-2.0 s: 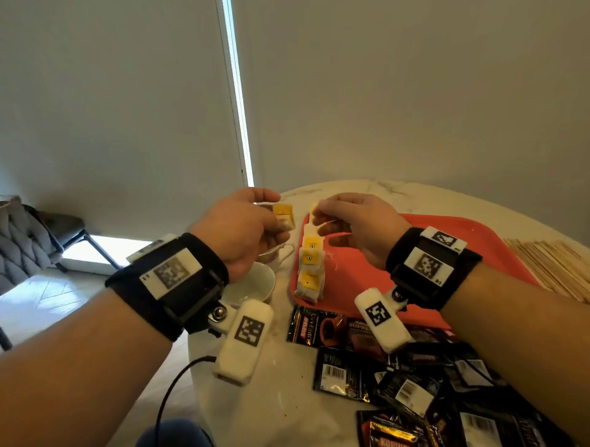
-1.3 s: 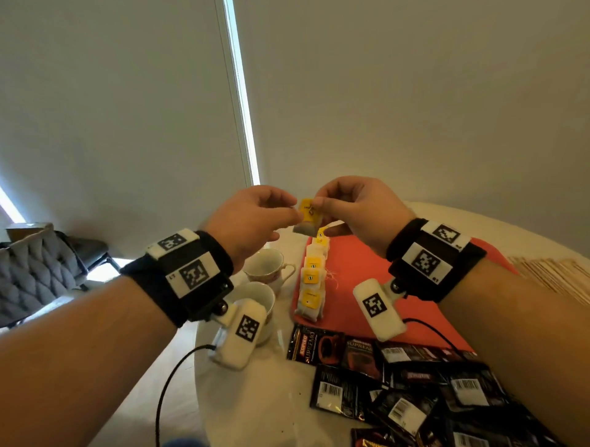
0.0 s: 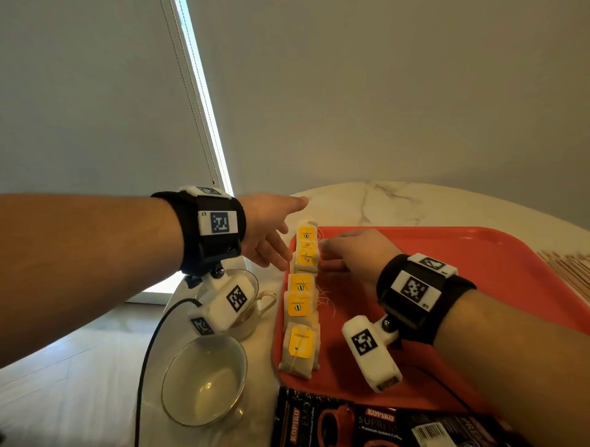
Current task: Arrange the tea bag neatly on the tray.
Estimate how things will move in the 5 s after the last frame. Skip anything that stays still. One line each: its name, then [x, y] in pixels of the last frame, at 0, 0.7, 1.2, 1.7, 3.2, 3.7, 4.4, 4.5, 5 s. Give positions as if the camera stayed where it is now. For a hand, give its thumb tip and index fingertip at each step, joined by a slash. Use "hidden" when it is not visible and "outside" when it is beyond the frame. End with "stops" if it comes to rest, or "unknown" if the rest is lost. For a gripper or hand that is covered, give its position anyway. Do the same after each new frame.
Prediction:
left hand: [307, 199]/[286, 232] [310, 201]/[288, 234] [317, 213]/[287, 246] [312, 206]/[284, 238] [311, 182]/[292, 211] [311, 183]/[291, 212] [311, 206]/[294, 231] [314, 233]/[293, 260] [316, 269]/[281, 301]
right hand: [318, 245]/[319, 251] [323, 239]/[311, 253] [327, 257]/[317, 282] [335, 241]/[324, 264] [334, 204]/[323, 230] [335, 201]/[325, 227] [341, 266]/[334, 300] [339, 276]/[334, 312] [331, 288]/[324, 329]

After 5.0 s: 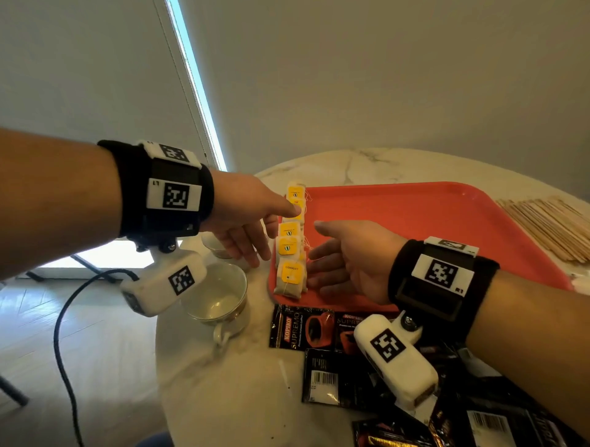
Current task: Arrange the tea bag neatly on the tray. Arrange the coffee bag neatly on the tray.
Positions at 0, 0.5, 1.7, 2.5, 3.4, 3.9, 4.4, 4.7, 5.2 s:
bunch of black coffee sachets: hidden hidden [366, 413] [320, 375] [326, 281] [368, 225] [352, 182] [344, 188] [329, 187]
left hand: [301, 210]/[274, 239] [299, 182]/[289, 204] outside/[348, 381] [326, 385]/[332, 349] [340, 283]/[335, 266] [393, 239]/[401, 211] [369, 193]/[373, 179] [354, 182]/[351, 175] [342, 186]/[335, 181]
right hand: [314, 224]/[310, 261] [334, 209]/[336, 227] [391, 409]/[328, 336] [419, 294]/[386, 273] [374, 359]/[363, 232] [374, 287]/[353, 204] [372, 180]/[375, 159] [372, 180]/[367, 174] [380, 174]/[375, 166]

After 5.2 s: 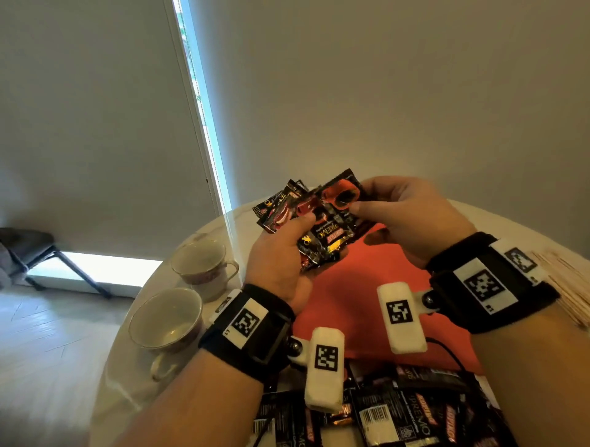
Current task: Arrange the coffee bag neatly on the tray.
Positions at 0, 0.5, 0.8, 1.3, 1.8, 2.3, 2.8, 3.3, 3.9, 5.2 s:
bunch of black coffee sachets: [302, 219] [312, 228] [316, 225] [297, 225] [266, 220] [264, 221] [262, 220] [252, 214] [259, 214] [246, 205]
black coffee sachet with red cup: [336, 197] [345, 209] [352, 208] [365, 172] [314, 224] [305, 222] [301, 221] hidden hidden hidden
black coffee sachet with red cup: hidden hidden hidden hidden hidden hidden hidden [287, 213] [322, 200] [314, 212]
left hand: [313, 219]/[310, 214] [340, 227]/[336, 209] [346, 235]/[344, 211] [320, 227]/[311, 212] [289, 219]/[274, 210] [292, 218]/[272, 212] [288, 219]/[279, 218] [266, 203]/[266, 204] [282, 216]/[275, 210] [275, 207]/[256, 204]
right hand: [350, 211]/[344, 202] [354, 207]/[355, 169] [369, 178]/[368, 170] [373, 174]/[382, 158] [315, 226]/[323, 217] [312, 223]/[318, 220] [304, 228]/[304, 225] [295, 234]/[304, 219] [323, 173]/[321, 164] [323, 221]/[321, 219]

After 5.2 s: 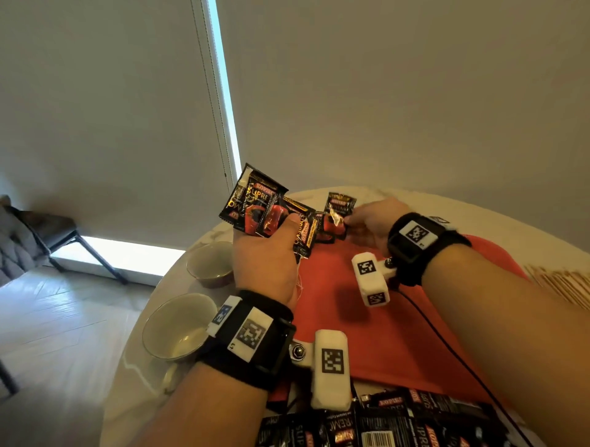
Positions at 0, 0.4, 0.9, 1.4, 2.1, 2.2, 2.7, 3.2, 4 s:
bunch of black coffee sachets: [267, 208] [264, 211] [267, 211] [269, 213] [296, 210] [296, 210] [269, 208] [268, 208] [294, 216]
black coffee sachet with red cup: [336, 216] [321, 231] [323, 233] hidden hidden hidden [321, 230] stops
black coffee sachet with red cup: hidden hidden hidden [302, 222] [343, 211] [343, 212] [317, 191] [327, 233] hidden
left hand: [298, 213]/[278, 208] [292, 214]/[271, 210] [298, 217]/[276, 210] [297, 216]/[286, 208] [331, 231]/[325, 208] [333, 229]/[330, 209] [295, 218]/[290, 211] [296, 214]/[284, 210] [320, 231]/[309, 214]
right hand: [345, 226]/[343, 223] [330, 239]/[333, 239] [332, 232]/[338, 236] [311, 232]/[322, 224] [350, 179]/[349, 175] [347, 177]/[351, 175] [331, 203]/[336, 193] [338, 243]/[340, 241] [338, 192]/[338, 203]

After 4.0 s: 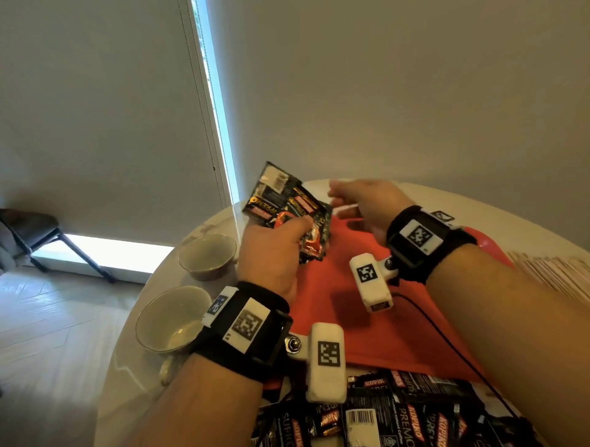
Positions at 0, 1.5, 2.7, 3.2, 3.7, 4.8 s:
bunch of black coffee sachets: [288, 207] [283, 194] [253, 190] [257, 190] [287, 199] [267, 200]
black coffee sachet with red cup: hidden [342, 187] [311, 242] stops
black coffee sachet with red cup: hidden hidden [243, 183] [248, 184] [289, 195] [318, 186]
left hand: [314, 221]/[302, 205] [319, 213]/[300, 188] [273, 187]/[244, 178] [274, 188]/[244, 180] [314, 207]/[291, 191] [305, 204]/[283, 194]
right hand: [330, 183]/[330, 195] [323, 175]/[315, 172] [328, 245]/[331, 244] [332, 239]/[332, 242] [328, 175]/[324, 189] [319, 201]/[315, 185]

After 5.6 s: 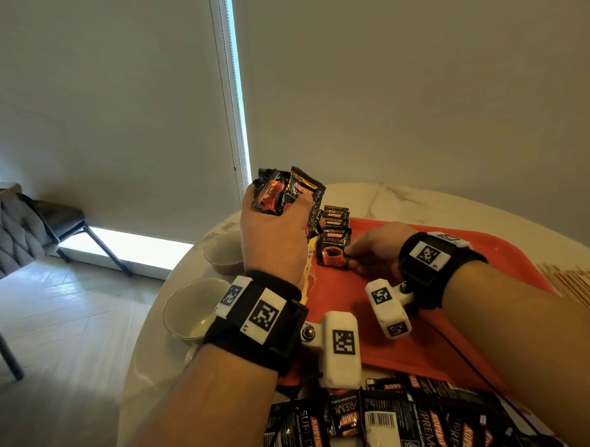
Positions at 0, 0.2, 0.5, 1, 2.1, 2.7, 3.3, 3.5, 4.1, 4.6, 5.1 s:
bunch of black coffee sachets: [284, 192] [287, 192] [289, 193] [313, 203] [284, 201] [287, 199] [295, 203] [305, 208] [324, 208] [310, 209] [303, 198]
black coffee sachet with red cup: [303, 195] [305, 195] [309, 196] [347, 201] [347, 235] [330, 259] stops
black coffee sachet with red cup: hidden hidden hidden hidden [299, 214] [303, 214] [308, 218] [318, 214] [367, 194] [353, 186] [352, 182]
left hand: [312, 190]/[289, 180] [314, 189]/[289, 177] [316, 192]/[291, 180] [340, 209]/[327, 198] [301, 203]/[292, 191] [306, 201]/[291, 187] [302, 202]/[298, 193] [307, 203]/[299, 189] [366, 224]/[350, 201] [353, 216]/[332, 194] [336, 206]/[321, 194]
right hand: [347, 256]/[348, 256] [345, 255]/[348, 257] [342, 249]/[347, 254] [358, 188]/[359, 192] [364, 245]/[364, 241] [342, 260]/[346, 260] [354, 259]/[351, 269] [360, 217]/[356, 232] [382, 169]/[382, 173] [379, 181]/[375, 179] [360, 192]/[362, 186]

